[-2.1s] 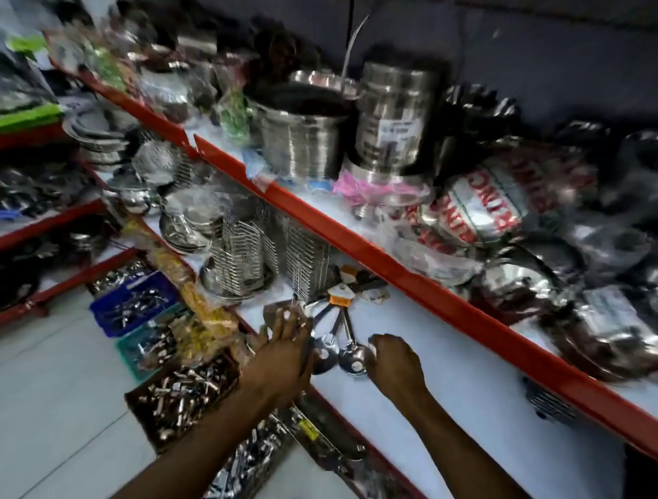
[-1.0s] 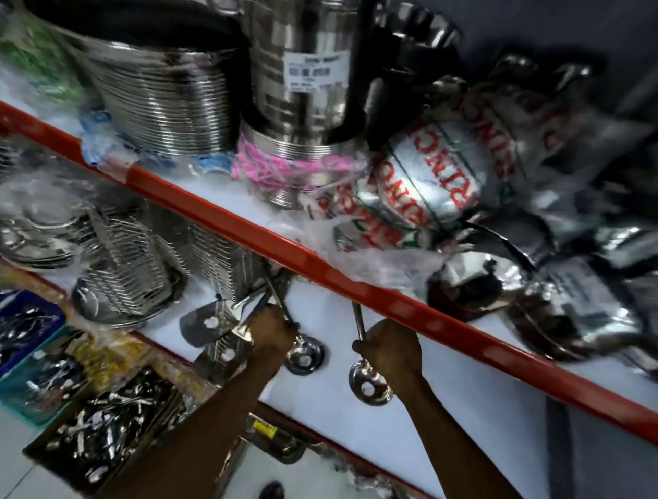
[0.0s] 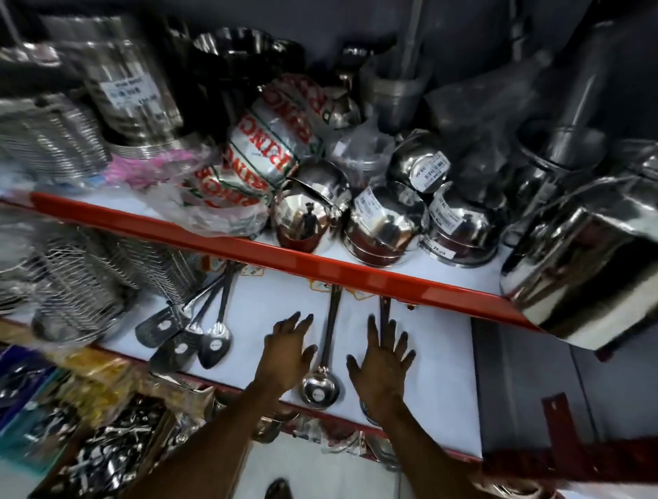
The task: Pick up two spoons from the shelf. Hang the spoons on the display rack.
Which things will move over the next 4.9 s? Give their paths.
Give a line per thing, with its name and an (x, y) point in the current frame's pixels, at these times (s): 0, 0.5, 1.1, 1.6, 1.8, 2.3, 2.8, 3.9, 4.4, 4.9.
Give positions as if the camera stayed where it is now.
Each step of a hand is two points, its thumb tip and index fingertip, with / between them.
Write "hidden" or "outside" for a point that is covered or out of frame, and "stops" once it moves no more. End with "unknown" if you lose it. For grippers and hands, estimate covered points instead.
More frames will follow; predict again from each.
small steel ladle: (383, 345) (379, 352) (379, 352) (379, 352) (379, 352) (379, 352) (378, 369) hidden hidden hidden
steel serving spoon: (221, 319) (221, 319) (220, 314) (264, 322) (283, 330) (289, 334) stops
steel serving spoon: hidden hidden hidden (222, 318) (241, 326) (244, 325) (248, 332) stops
left hand: (312, 348)/(308, 317) (209, 342)/(205, 313) (187, 324)/(195, 290) (225, 313)/(225, 311) (242, 326)/(244, 318) (277, 314)/(280, 313) (332, 356)/(328, 343) unknown
right hand: (348, 356)/(374, 317) (236, 332)/(251, 302) (204, 309)/(231, 296) (250, 308)/(276, 309) (273, 313)/(296, 316) (325, 305)/(335, 323) (374, 368)/(371, 370) unknown

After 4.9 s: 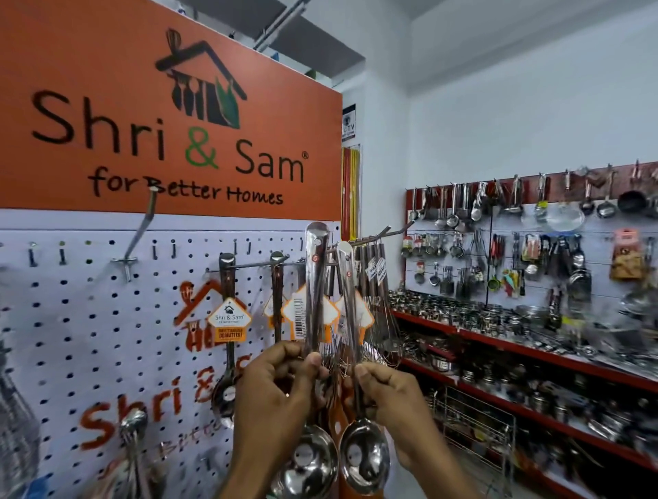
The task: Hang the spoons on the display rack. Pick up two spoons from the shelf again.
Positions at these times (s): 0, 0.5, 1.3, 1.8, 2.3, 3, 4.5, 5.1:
small steel ladle: (355, 370) (336, 343) (310, 353) stops
large steel ladle: (311, 362) (319, 376) (355, 376) (330, 346) hidden hidden hidden (331, 381)
steel serving spoon: hidden hidden hidden hidden hidden hidden outside (410, 413)
left hand: (316, 354)/(319, 356) (326, 357)/(327, 365) (329, 294)/(277, 237) (346, 311)/(277, 254) (611, 480)/(547, 382) unknown
right hand: (357, 370)/(343, 376) (353, 301)/(341, 296) (346, 291)/(337, 295) (366, 306)/(370, 291) outside unknown

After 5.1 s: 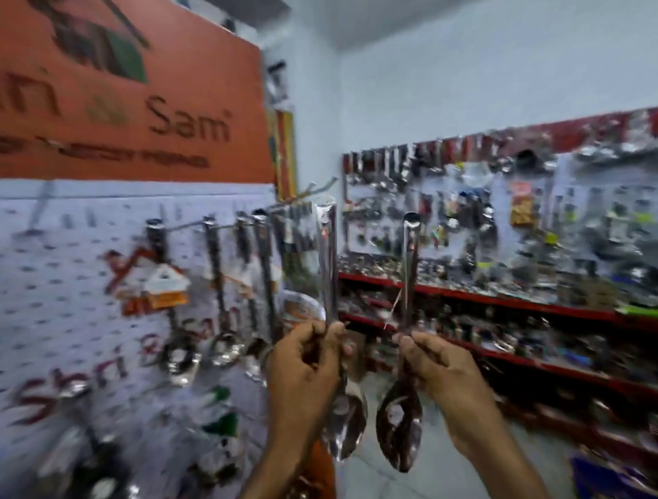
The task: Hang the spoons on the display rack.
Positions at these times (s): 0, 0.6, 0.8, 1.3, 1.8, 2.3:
steel serving spoon: (405, 345) (247, 323) (243, 321) (252, 299) hidden hidden
steel serving spoon: (333, 331) (173, 333) (176, 332) (201, 327) (236, 323) (223, 333)
left hand: (338, 323)/(347, 348) (181, 310)/(198, 328) (182, 312)/(198, 327) (207, 306)/(217, 331) (198, 242)/(155, 216) (181, 225)/(59, 141)
right hand: (401, 340)/(389, 346) (247, 310)/(235, 320) (243, 308)/(229, 318) (250, 262)/(244, 267) (238, 227)/(231, 231) (219, 249)/(211, 262)

